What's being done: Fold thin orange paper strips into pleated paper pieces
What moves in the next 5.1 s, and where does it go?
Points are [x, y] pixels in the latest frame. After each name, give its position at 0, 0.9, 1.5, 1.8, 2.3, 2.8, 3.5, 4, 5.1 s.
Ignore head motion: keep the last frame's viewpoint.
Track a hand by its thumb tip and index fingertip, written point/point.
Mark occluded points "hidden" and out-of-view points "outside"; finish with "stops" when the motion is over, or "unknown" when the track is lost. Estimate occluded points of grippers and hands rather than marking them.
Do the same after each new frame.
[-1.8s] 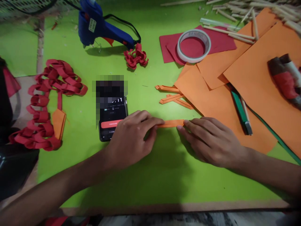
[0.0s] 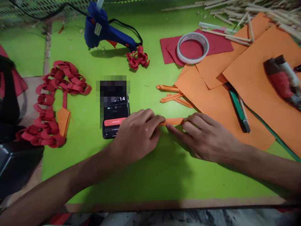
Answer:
left hand: [157, 125]/[163, 122] [165, 127]/[171, 123] [165, 123]/[171, 121] [164, 123]/[171, 121] [165, 124]/[176, 123] [172, 136]/[179, 128] [165, 134]/[172, 127] [159, 126]/[166, 125] [156, 123]/[167, 122]
right hand: [184, 138]/[169, 127] [185, 135]/[179, 129] [183, 134]/[180, 129] [184, 133]/[181, 130] [191, 135]/[183, 129] [196, 133]/[187, 129] [191, 133]/[184, 129] [191, 133]/[182, 128] [190, 132]/[183, 131]

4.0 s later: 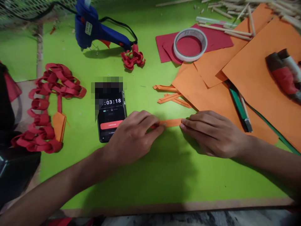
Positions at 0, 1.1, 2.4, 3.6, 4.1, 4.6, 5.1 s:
folded orange paper strip: [169, 123] [170, 123] [168, 123] [168, 123] [169, 124] [168, 124] [172, 132]
left hand: [157, 128]/[164, 127] [154, 125]/[165, 123] [146, 127]/[164, 129] [155, 132]/[159, 126] [158, 128]/[161, 125] [154, 118]/[156, 116] [171, 146]/[169, 124]
right hand: [190, 134]/[181, 130] [189, 134]/[181, 133] [189, 133]/[182, 130] [189, 133]/[182, 131] [189, 133]/[183, 132] [190, 143]/[182, 139] [188, 170]/[177, 162]

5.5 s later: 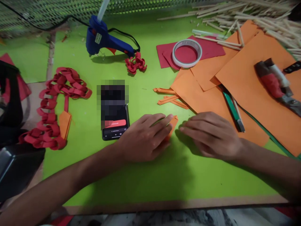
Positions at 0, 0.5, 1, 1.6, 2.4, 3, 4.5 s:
left hand: [168, 141]/[174, 125] [168, 135]/[169, 126] [170, 132]/[171, 125] [173, 127]/[171, 125] [173, 126]/[170, 124] [172, 125]/[170, 123] [166, 134]/[167, 127]
right hand: [190, 137]/[182, 132] [183, 138]/[178, 129] [184, 139]/[177, 132] [183, 138]/[176, 128] [184, 137]/[175, 125] [184, 133]/[174, 123] [182, 134]/[174, 123]

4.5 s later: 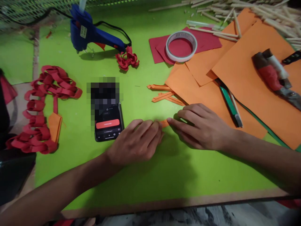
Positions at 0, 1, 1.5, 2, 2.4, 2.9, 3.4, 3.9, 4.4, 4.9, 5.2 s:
folded orange paper strip: [163, 124] [154, 122] [155, 122] [156, 122] [154, 122] [155, 123] stops
left hand: [162, 133]/[162, 125] [169, 142]/[169, 126] [168, 140]/[168, 127] [166, 139]/[168, 128] [161, 138]/[169, 129] [164, 139]/[170, 127] [155, 138]/[151, 128] [154, 147]/[155, 136] [169, 155]/[167, 130] [167, 153]/[164, 130] [165, 151]/[164, 131]

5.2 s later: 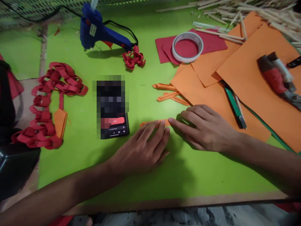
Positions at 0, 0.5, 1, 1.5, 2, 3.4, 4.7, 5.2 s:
folded orange paper strip: [159, 124] [159, 124] [159, 123] [160, 123] [161, 123] [164, 124] [165, 126] [165, 126]
left hand: [168, 151]/[168, 130] [168, 150]/[168, 131] [166, 149]/[168, 131] [166, 148]/[171, 132] [163, 146]/[168, 133] [149, 136]/[158, 130] [156, 138]/[164, 134] [156, 139]/[164, 135]
right hand: [183, 132]/[172, 122] [182, 132]/[172, 122] [183, 131]/[175, 119] [184, 130]/[176, 123] [182, 131]/[175, 122] [182, 132]/[177, 127] [182, 132]/[175, 128] [183, 135]/[176, 135]

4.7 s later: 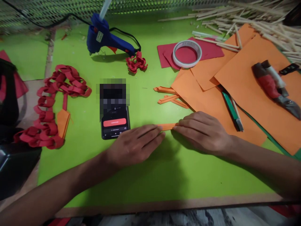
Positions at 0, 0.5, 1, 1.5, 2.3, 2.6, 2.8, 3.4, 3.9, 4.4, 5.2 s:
folded orange paper strip: [166, 127] [166, 128] [166, 126] [167, 127] [168, 126] [170, 126] [170, 125] [171, 125] [171, 126] [171, 124] [172, 124]
left hand: [157, 139]/[165, 135] [157, 140]/[165, 136] [157, 139]/[167, 136] [154, 134]/[167, 134] [161, 136]/[171, 132] [161, 130]/[169, 129] [160, 129]/[169, 127] [169, 128]/[172, 122] [170, 127]/[173, 119] [167, 126]/[173, 124] [169, 136]/[173, 128]
right hand: [182, 133]/[175, 129] [183, 137]/[177, 136] [181, 134]/[175, 131] [178, 135]/[174, 131] [180, 130]/[172, 128] [181, 129]/[173, 129] [181, 129]/[173, 127] [181, 128]/[173, 128] [180, 128]/[174, 129] [181, 129]/[173, 127] [182, 136]/[178, 129]

